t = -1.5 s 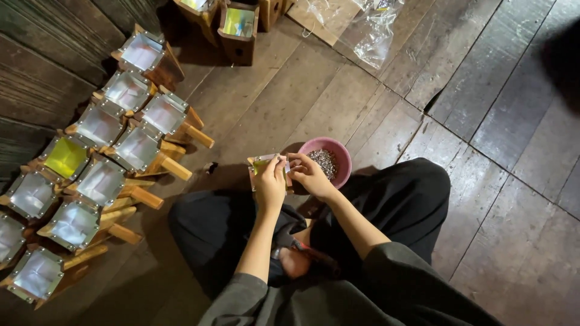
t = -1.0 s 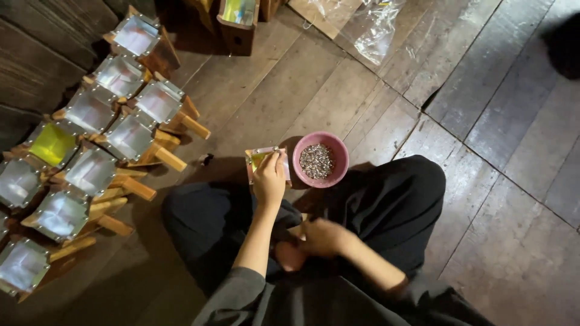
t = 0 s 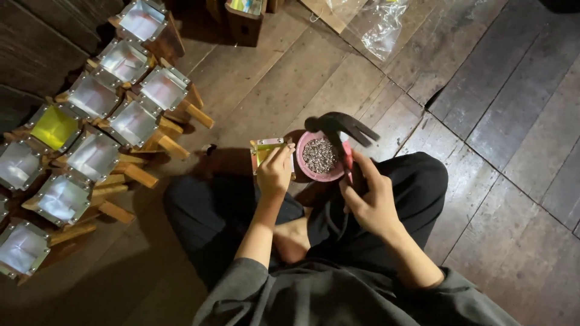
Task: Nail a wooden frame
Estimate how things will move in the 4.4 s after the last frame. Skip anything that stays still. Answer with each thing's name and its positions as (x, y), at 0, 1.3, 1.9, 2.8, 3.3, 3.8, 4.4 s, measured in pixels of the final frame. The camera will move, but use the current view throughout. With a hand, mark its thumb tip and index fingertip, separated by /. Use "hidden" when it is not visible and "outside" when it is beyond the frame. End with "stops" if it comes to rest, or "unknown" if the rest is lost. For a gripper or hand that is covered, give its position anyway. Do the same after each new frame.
claw hammer with red and black handle: (345, 152) (297, 228) stops
left hand: (293, 150)/(293, 143) (294, 156)/(281, 130) (287, 156)/(277, 141) stops
right hand: (342, 185)/(345, 151) (308, 249)/(293, 235) (292, 156)/(294, 143) (321, 164)/(321, 160) (326, 156)/(330, 152) (320, 157)/(323, 152) (314, 151)/(315, 150)

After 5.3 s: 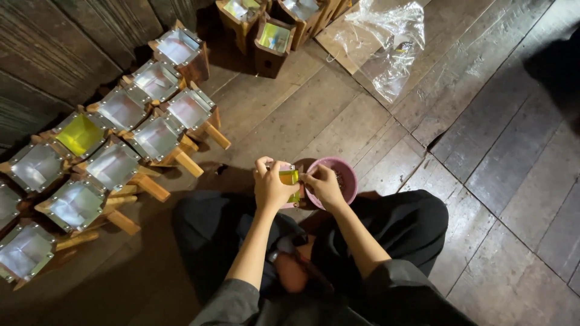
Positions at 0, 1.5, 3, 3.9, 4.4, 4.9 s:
claw hammer with red and black handle: (298, 256) (343, 190) (308, 268) (292, 260) (292, 260) (302, 262)
left hand: (298, 184)/(285, 170) (299, 190)/(285, 168) (306, 200)/(320, 204) (258, 189)/(256, 185) (252, 188)/(252, 183) (257, 186)/(257, 183)
right hand: (302, 175)/(305, 175) (336, 213)/(345, 192) (315, 242)/(315, 245) (267, 208)/(263, 191) (266, 208)/(264, 192) (306, 260)/(314, 253)

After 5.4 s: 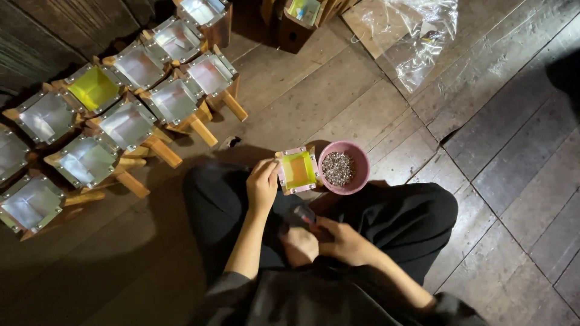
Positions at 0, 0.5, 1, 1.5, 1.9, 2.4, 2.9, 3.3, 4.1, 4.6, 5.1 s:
claw hammer with red and black handle: (312, 225) (300, 174) (310, 172) (303, 238) (306, 240) (306, 240) (306, 240) (306, 240) (306, 240) (314, 234) (317, 189)
wooden frame box with yellow lining: (296, 170) (295, 172) (294, 172) (301, 173) (302, 174) (305, 173) (297, 173) (292, 170) (298, 174) (302, 173) (311, 177)
left hand: (278, 165)/(279, 160) (276, 164)/(280, 162) (276, 164)/(279, 163) (283, 169)/(276, 151) (285, 162)/(284, 161) (279, 160)/(284, 164) (284, 172)/(262, 166) (283, 169)/(261, 169) (280, 173)/(263, 169) (298, 199)/(282, 164) (316, 201)/(288, 164)
right hand: (314, 249)/(308, 227) (307, 198)/(303, 172) (312, 202)/(313, 175) (320, 257)/(302, 239) (347, 183)/(348, 182) (348, 177)/(352, 173) (335, 156)/(333, 151) (279, 169)/(278, 169) (300, 198)/(307, 204) (321, 262)/(319, 242) (324, 217)/(327, 201)

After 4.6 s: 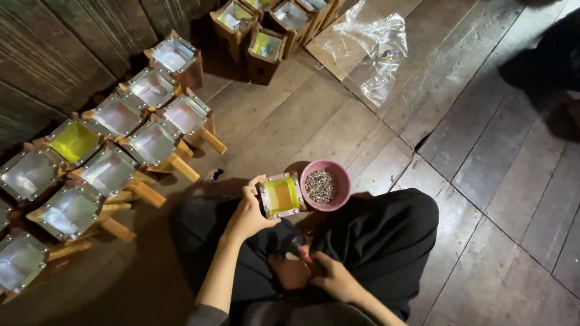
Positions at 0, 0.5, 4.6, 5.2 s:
claw hammer with red and black handle: (304, 254) (298, 210) hidden hidden
wooden frame box with yellow lining: (281, 196) (289, 198) (211, 75) (212, 78)
left hand: (281, 222)/(260, 189) (297, 220)/(265, 189) (246, 104)/(233, 85) (224, 95)/(211, 79)
right hand: (311, 282)/(307, 261) (305, 235)/(305, 219) (259, 262)/(256, 242) (251, 247)/(253, 228)

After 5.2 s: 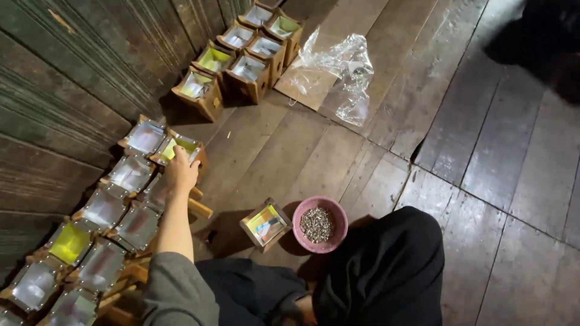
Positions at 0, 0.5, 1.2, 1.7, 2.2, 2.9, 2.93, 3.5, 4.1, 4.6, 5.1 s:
wooden frame box with multicolored lining: (266, 225) (266, 225) (266, 225) (272, 222) (271, 225) (279, 253) (279, 254) (280, 250) (279, 250) (283, 248) (270, 250)
thin metal strip: hidden hidden hidden hidden hidden (298, 272) (299, 272) (290, 266) (290, 264) (297, 257) (284, 249)
left hand: (199, 162)/(182, 151) (199, 163)/(184, 154) (250, 199)/(240, 195) (264, 221)/(266, 213) (261, 233)/(250, 229) (289, 276)/(275, 282) (290, 276)/(276, 284) (290, 280)/(276, 272) (286, 276)/(278, 276) (288, 273)/(280, 273) (281, 264)/(274, 271)
right hand: (248, 316)/(247, 293) (192, 294)/(193, 275) (316, 282)/(310, 265) (307, 312)/(300, 301) (289, 241)/(283, 229) (308, 272)/(309, 246) (306, 272)/(305, 250) (299, 261)/(299, 255) (299, 264)/(296, 255) (299, 255)/(304, 247) (288, 243)/(283, 232)

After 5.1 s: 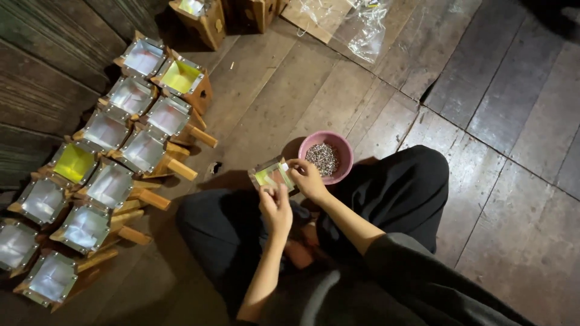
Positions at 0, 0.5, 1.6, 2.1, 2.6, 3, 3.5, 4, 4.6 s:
claw hammer with red and black handle: (297, 235) (297, 235) (297, 235) (312, 235) (327, 173) (319, 175) (323, 211) (306, 236) (299, 235)
left hand: (284, 187)/(276, 194) (276, 177)/(279, 176) (289, 168)/(286, 165) (290, 169)/(290, 165) (289, 169)/(287, 166) (289, 168)/(288, 168) (289, 173)/(291, 164) (288, 177)/(275, 161) (273, 180)/(275, 165)
right hand: (290, 171)/(285, 161) (291, 174)/(289, 167) (296, 186)/(294, 180) (314, 256)/(307, 241) (330, 199)/(332, 176) (321, 200)/(318, 178) (329, 238)/(314, 211) (324, 242)/(321, 238) (289, 162)/(290, 162)

